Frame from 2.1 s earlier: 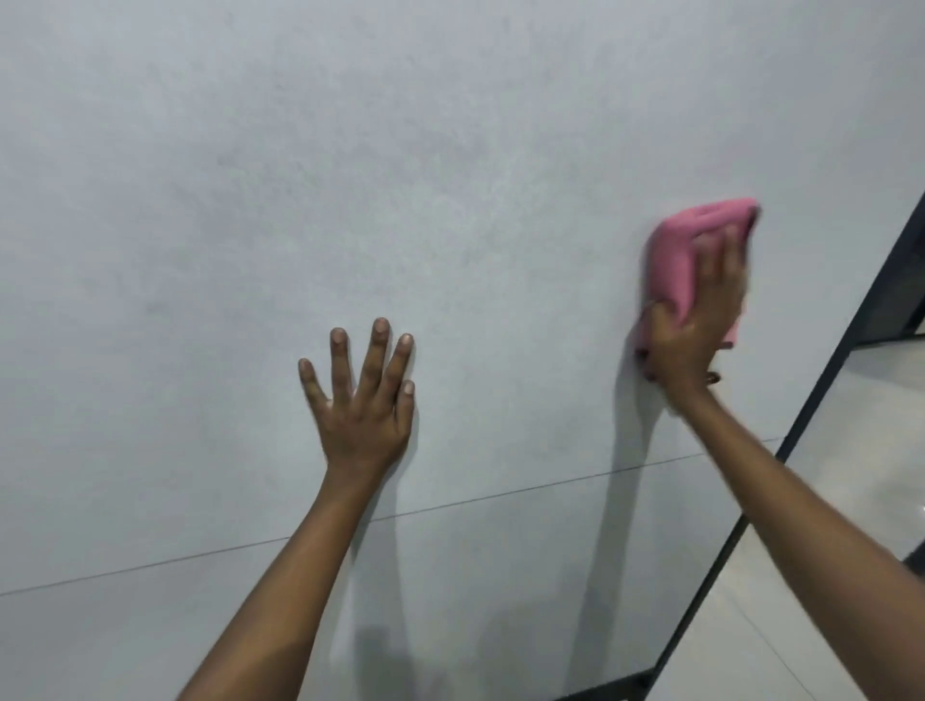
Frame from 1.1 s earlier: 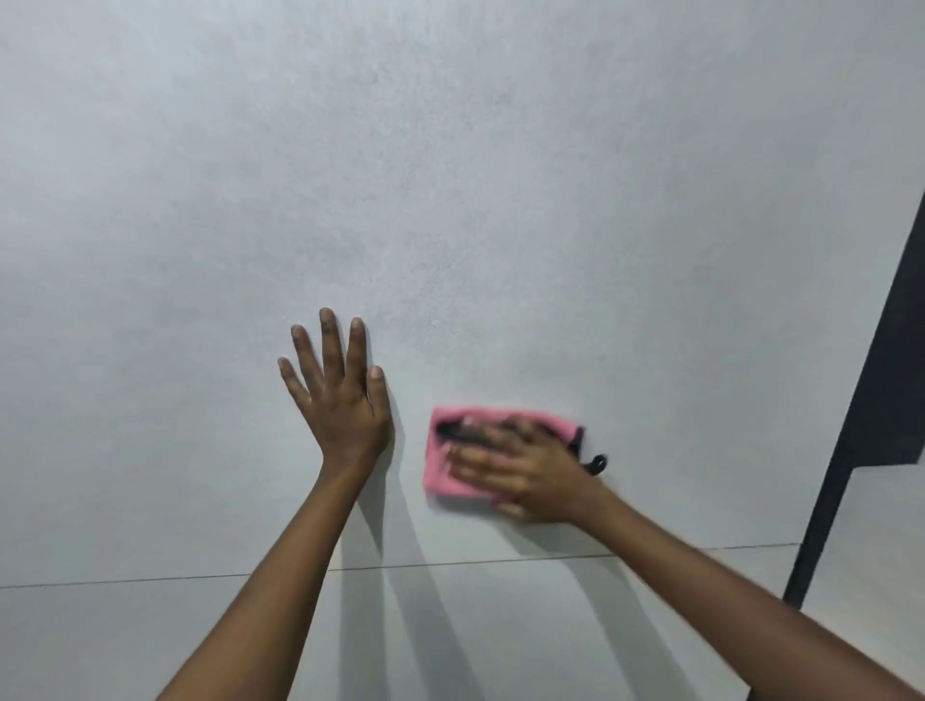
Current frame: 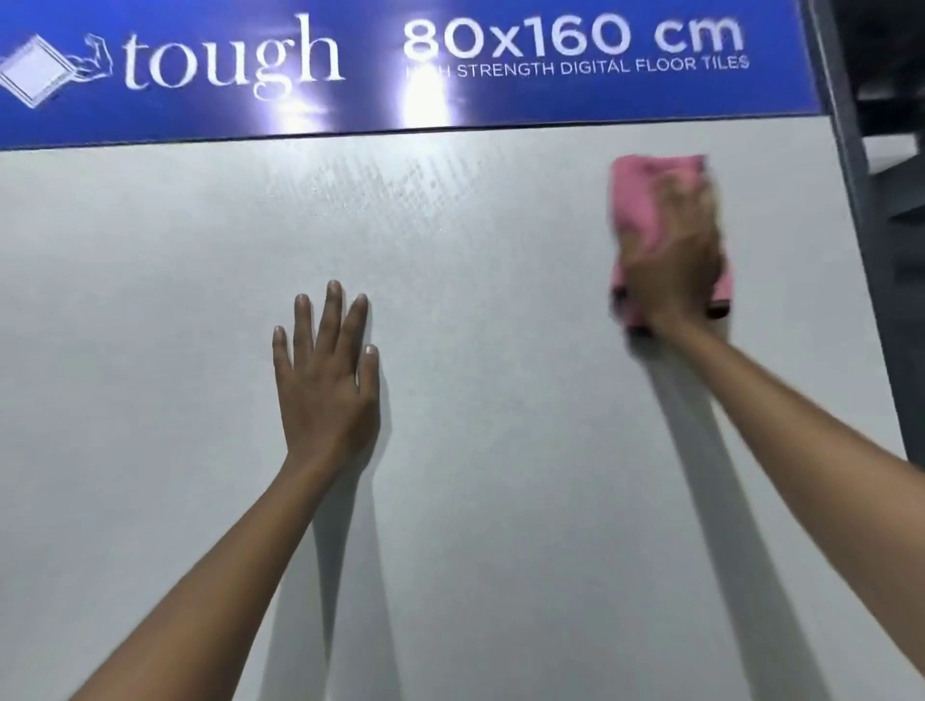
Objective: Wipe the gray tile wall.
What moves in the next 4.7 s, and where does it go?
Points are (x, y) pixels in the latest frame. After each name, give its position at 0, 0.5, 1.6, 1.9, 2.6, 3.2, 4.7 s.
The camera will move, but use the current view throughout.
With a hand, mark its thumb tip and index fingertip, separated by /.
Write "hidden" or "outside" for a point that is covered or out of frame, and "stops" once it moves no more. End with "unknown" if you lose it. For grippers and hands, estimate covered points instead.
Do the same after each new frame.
pink cloth with black trim: (668, 240) (719, 159) (711, 364) (743, 386) (717, 609) (828, 599) outside
left hand: (363, 345)/(357, 294) (439, 249)/(413, 200) (520, 400)/(500, 348) (529, 446)/(502, 389) (537, 601)/(517, 540) outside/(545, 668) (644, 600)/(619, 541)
right hand: (606, 240)/(631, 197) (690, 126)/(719, 96) (691, 385)/(667, 321) (697, 411)/(705, 340) (679, 679)/(651, 638) (775, 646)/(768, 588) outside

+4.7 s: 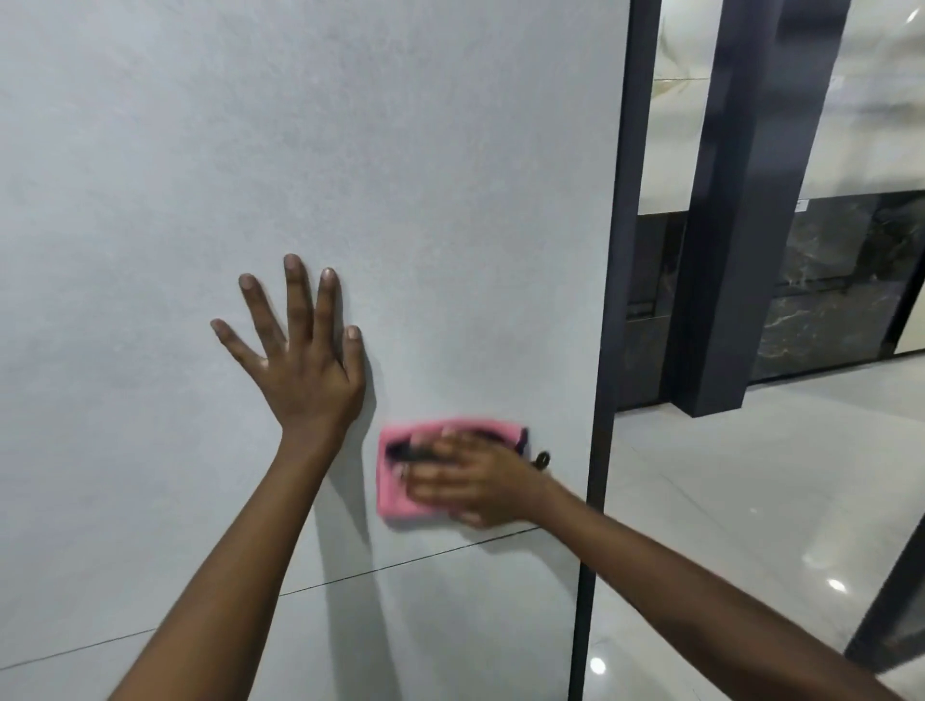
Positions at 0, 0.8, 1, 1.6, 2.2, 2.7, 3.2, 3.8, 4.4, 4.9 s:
pink cloth with black trim: (448, 467) (418, 359) (553, 85) (456, 53) outside outside (385, 438) hidden hidden outside
left hand: (343, 319)/(312, 264) (284, 203)/(253, 129) (258, 94)/(222, 3) outside outside outside (213, 498)/(197, 454) unknown
right hand: (437, 490)/(396, 469) (416, 392)/(367, 358) (515, 94)/outside (418, 93)/outside outside outside (343, 422)/(335, 371) unknown

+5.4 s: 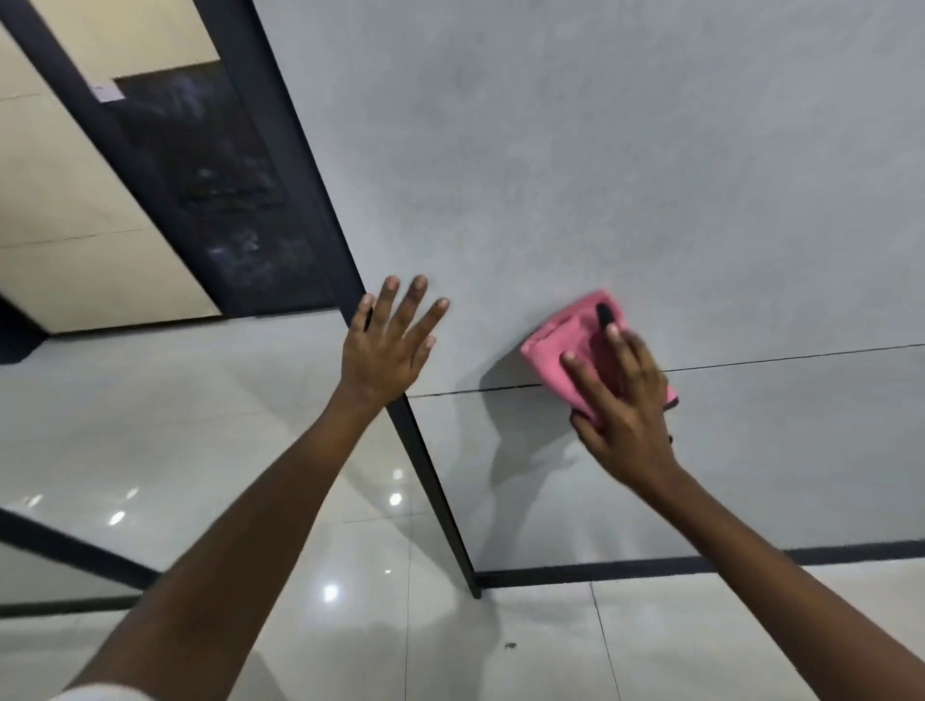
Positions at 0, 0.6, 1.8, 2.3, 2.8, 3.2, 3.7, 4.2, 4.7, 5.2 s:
pink cloth with black trim: (596, 361) (416, 450) (577, 451) (608, 449) (494, 517) (557, 492) (592, 500) (486, 557) (535, 541) (601, 520)
left hand: (428, 329)/(435, 284) (435, 342)/(440, 301) (452, 425)/(454, 403) (466, 458)/(464, 437) (479, 485)/(478, 471) (478, 483)/(476, 466) (483, 505)/(483, 494) (489, 523)/(485, 515) stops
right hand: (576, 400)/(570, 349) (421, 467)/(383, 441) (552, 447)/(573, 424) (590, 446)/(605, 423) (492, 523)/(466, 518) (541, 491)/(558, 477) (582, 497)/(596, 485) (486, 569)/(459, 573) unknown

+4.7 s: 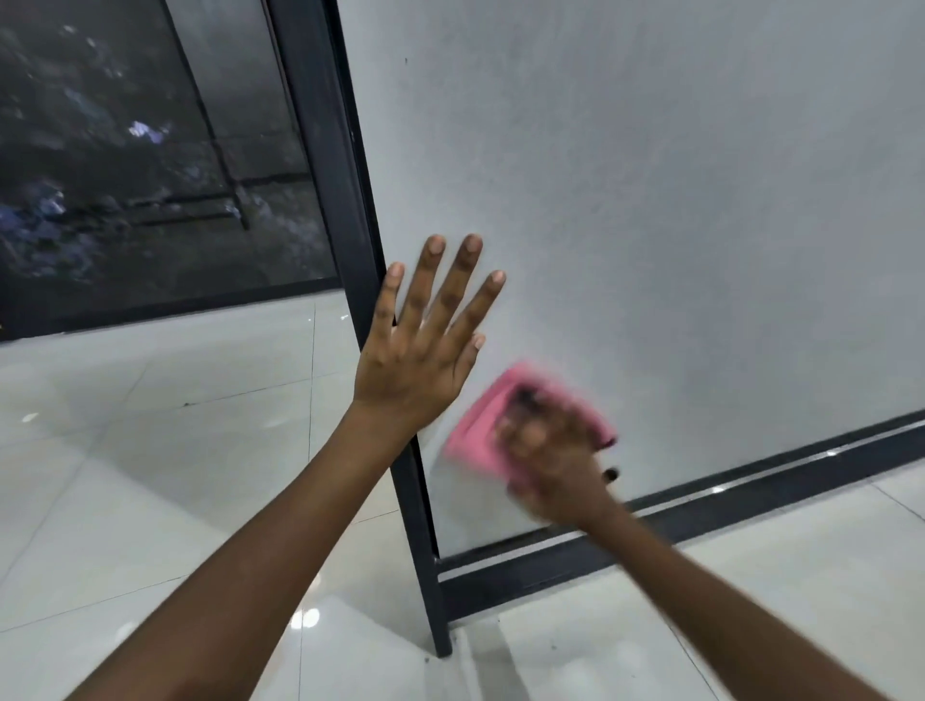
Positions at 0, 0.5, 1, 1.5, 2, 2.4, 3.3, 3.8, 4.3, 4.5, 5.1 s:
pink cloth with black trim: (585, 368) (734, 241) (604, 159) outside outside (646, 237) (912, 72) (649, 429) (645, 494) (751, 410) (798, 70)
left hand: (478, 325)/(492, 265) (497, 267)/(490, 186) outside outside outside (511, 153)/(498, 44) (514, 302)/(519, 237) (547, 426)/(569, 380) (552, 429)/(577, 389) (577, 402)/(616, 356) outside

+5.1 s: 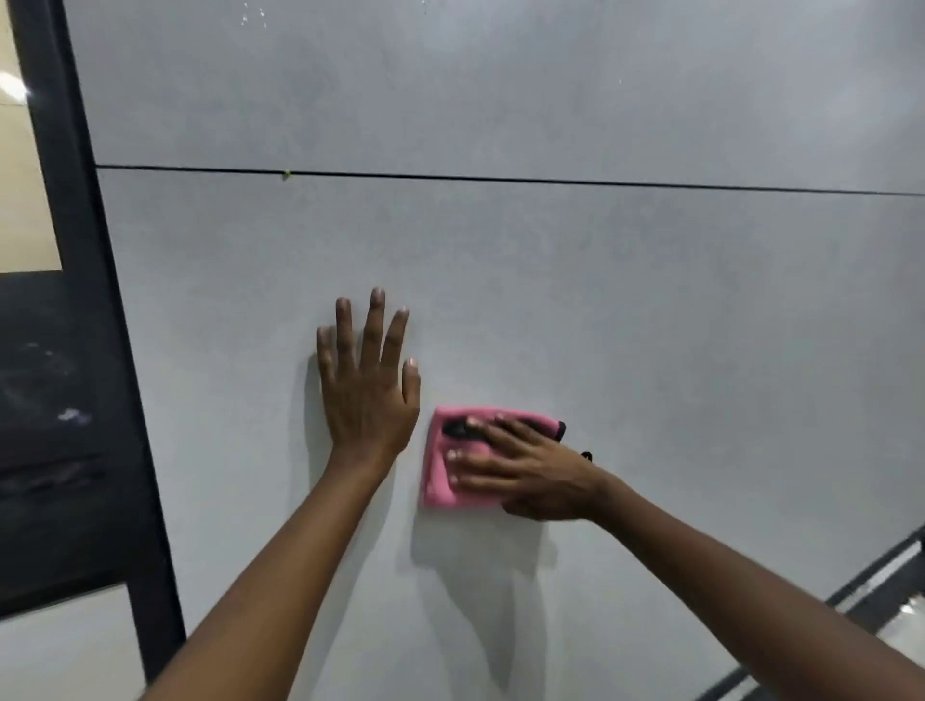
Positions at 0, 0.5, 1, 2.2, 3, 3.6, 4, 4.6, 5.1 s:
pink cloth with black trim: (491, 455) (652, 240) (620, 300) (548, 647) (585, 679) outside (650, 408) (715, 229) (651, 336)
left hand: (406, 358)/(396, 303) (421, 340)/(406, 291) (443, 399)/(422, 348) (486, 570)/(479, 518) outside/(516, 668) outside/(506, 658) (555, 422)/(542, 384) (531, 298)/(513, 253) (565, 376)/(553, 336)
right hand: (497, 491)/(454, 458) (618, 230)/(645, 190) (598, 325)/(589, 280) (556, 628)/(514, 595) (589, 690)/(546, 689) outside (624, 427)/(634, 371) (700, 209)/(726, 186) (648, 349)/(632, 309)

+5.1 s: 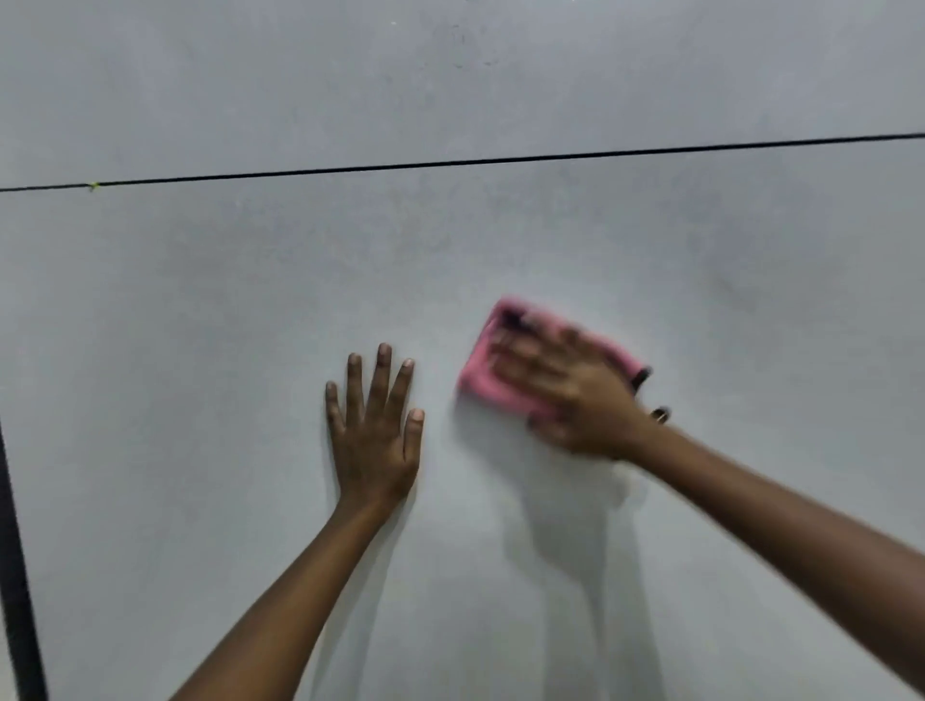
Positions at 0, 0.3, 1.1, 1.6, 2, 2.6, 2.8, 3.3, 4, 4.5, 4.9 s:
pink cloth with black trim: (549, 369) (664, 316) (580, 525) (668, 533) outside outside outside (624, 435) (620, 300) (817, 361) (723, 527)
left hand: (408, 406)/(398, 355) (411, 407)/(398, 358) (399, 569)/(395, 522) (421, 675)/(428, 629) (423, 677)/(423, 631) outside/(455, 693) outside/(456, 685) (486, 377)/(474, 325) (488, 316)/(471, 261) (537, 461)/(543, 413) (546, 555)/(552, 503)
right hand: (546, 387)/(518, 329) (617, 331)/(640, 264) (553, 550)/(553, 501) (645, 549)/(655, 494) outside/(535, 700) outside outside (592, 455)/(594, 388) (594, 358)/(579, 294) (778, 352)/(835, 297) (691, 555)/(690, 494)

